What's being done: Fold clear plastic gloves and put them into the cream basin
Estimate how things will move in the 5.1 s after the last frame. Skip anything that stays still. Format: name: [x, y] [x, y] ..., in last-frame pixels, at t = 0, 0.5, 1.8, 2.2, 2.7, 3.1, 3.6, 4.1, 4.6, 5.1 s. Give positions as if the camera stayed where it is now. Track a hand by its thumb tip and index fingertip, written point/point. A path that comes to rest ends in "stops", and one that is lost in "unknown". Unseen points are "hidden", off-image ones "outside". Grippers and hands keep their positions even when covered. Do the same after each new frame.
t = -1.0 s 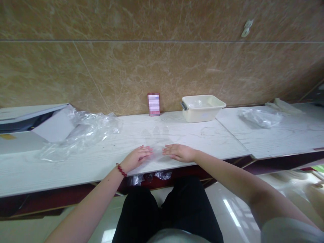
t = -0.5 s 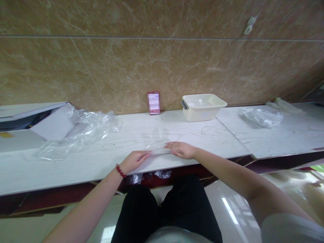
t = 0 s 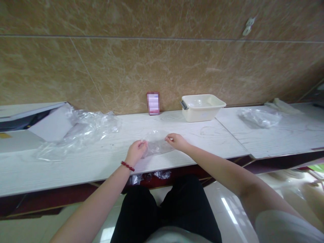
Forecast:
clear plastic glove: [155, 143] [155, 141] [153, 141] [155, 140] [159, 139] [157, 137] [156, 139] [156, 137] [149, 142] [147, 141]
left hand: [147, 143]/[147, 144] [147, 138]/[146, 137] [137, 146]/[139, 140] [146, 142]/[145, 137] [157, 143]/[154, 136] [157, 143]/[154, 136] [156, 140]/[151, 133] [154, 136]/[150, 130] [141, 147]/[141, 141] [141, 142]/[140, 138]
right hand: [166, 139]/[165, 141] [163, 135]/[165, 136] [162, 134]/[164, 134] [163, 133]/[165, 133] [164, 132]/[166, 128] [157, 138]/[155, 134] [157, 138]/[158, 130] [157, 138]/[158, 130] [155, 138]/[155, 130] [147, 145]/[146, 137]

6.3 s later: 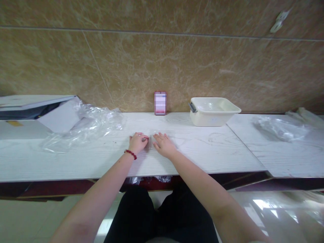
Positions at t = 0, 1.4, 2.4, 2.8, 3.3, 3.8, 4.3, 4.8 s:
clear plastic glove: [152, 141] [161, 139] [164, 137] [162, 141] [166, 144] [167, 143] [165, 129] [160, 132]
left hand: [147, 139]/[148, 138] [149, 137]/[150, 133] [162, 140]/[163, 134] [158, 141]/[155, 132] [156, 143]/[155, 135] [167, 150]/[167, 140] [160, 123]/[165, 123] [155, 125]/[157, 123]
right hand: [153, 143]/[153, 136] [175, 132]/[172, 129] [162, 141]/[163, 133] [167, 137]/[171, 131] [177, 149]/[176, 147] [177, 146]/[176, 146] [185, 118]/[175, 124] [165, 128]/[165, 129]

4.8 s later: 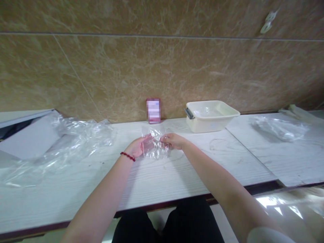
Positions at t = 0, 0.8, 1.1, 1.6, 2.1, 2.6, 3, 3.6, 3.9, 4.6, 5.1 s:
clear plastic glove: [155, 144] [156, 137] [155, 137] [158, 141] [158, 140] [156, 137] [156, 138] [157, 139] stops
left hand: [149, 137]/[152, 135] [152, 140]/[154, 134] [150, 139]/[152, 136] [146, 135]/[150, 137] [152, 139]/[153, 138] [151, 139]/[150, 134] [153, 142]/[151, 135] [154, 144]/[153, 135] [154, 147]/[155, 138] [153, 142]/[154, 139] [154, 141]/[154, 138]
right hand: [161, 140]/[161, 141] [165, 135]/[162, 134] [165, 135]/[163, 135] [167, 135]/[168, 135] [166, 132]/[166, 130] [163, 139]/[164, 128] [165, 137]/[166, 126] [165, 135]/[166, 126] [167, 136]/[166, 128] [168, 143]/[163, 135] [166, 141]/[164, 134]

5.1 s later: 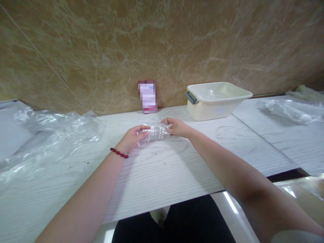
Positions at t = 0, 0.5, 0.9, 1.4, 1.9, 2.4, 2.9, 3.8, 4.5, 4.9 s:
clear plastic glove: [155, 132] [155, 132] [155, 133] [154, 133] [153, 130] [158, 126] [156, 121] [193, 73] [218, 85] [212, 91]
left hand: [150, 133]/[150, 129] [151, 136]/[150, 129] [152, 135]/[150, 129] [151, 136]/[150, 127] [151, 137]/[148, 123] [153, 139]/[151, 122] [153, 135]/[148, 119] [152, 133]/[150, 121] stops
right hand: [165, 132]/[161, 124] [163, 135]/[160, 120] [163, 129]/[158, 124] [166, 127]/[164, 128] [164, 130]/[164, 124] [167, 123]/[167, 116] [164, 124]/[162, 125] [198, 81]/[201, 81] [232, 78]/[229, 78] [220, 94]/[221, 94]

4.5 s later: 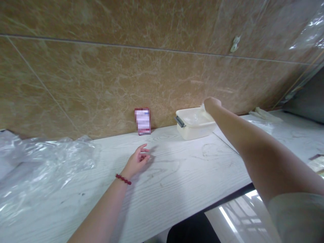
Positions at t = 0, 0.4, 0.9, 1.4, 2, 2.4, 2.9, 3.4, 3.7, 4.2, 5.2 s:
clear plastic glove: [199, 114] [196, 117] [196, 118] [195, 119] [196, 120] [196, 120] [196, 120] hidden hidden hidden hidden
clear plastic glove: hidden hidden hidden hidden hidden hidden hidden hidden hidden [71, 162] [142, 162]
left hand: [149, 156]/[147, 146] [149, 156]/[147, 146] [148, 157]/[147, 146] [148, 156]/[147, 147] [148, 157]/[148, 148] [149, 156]/[149, 148] [148, 158]/[151, 152] [142, 156]/[144, 152] [112, 152]/[109, 145] [90, 159]/[91, 158] [133, 151]/[137, 150]
right hand: [209, 107]/[207, 107] [202, 118]/[202, 117] [201, 112]/[201, 118] [201, 116]/[200, 119] [205, 109]/[201, 109] [171, 126]/[170, 127] [149, 147]/[147, 148] [146, 151]/[149, 151] [146, 151]/[148, 151] [146, 152]/[147, 152] [148, 148]/[148, 148]

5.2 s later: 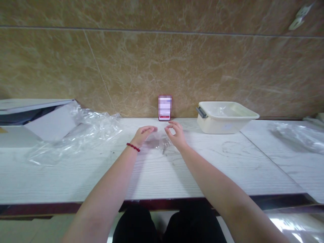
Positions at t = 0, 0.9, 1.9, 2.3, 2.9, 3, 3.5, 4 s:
clear plastic glove: [160, 140] [164, 123] [169, 124] [170, 148] [171, 152] [170, 153] [166, 147] [169, 150]
left hand: [154, 128]/[157, 129] [152, 116]/[152, 117] [148, 122]/[148, 118] [150, 148]/[150, 138] [157, 144]/[159, 142] [156, 140]/[157, 136] [149, 127]/[152, 128] [156, 163]/[165, 144]
right hand: [166, 129]/[167, 129] [178, 110]/[179, 112] [173, 132]/[172, 131] [169, 166]/[167, 165] [171, 175]/[168, 173] [169, 178]/[167, 177] [164, 171]/[161, 170] [165, 163]/[163, 162]

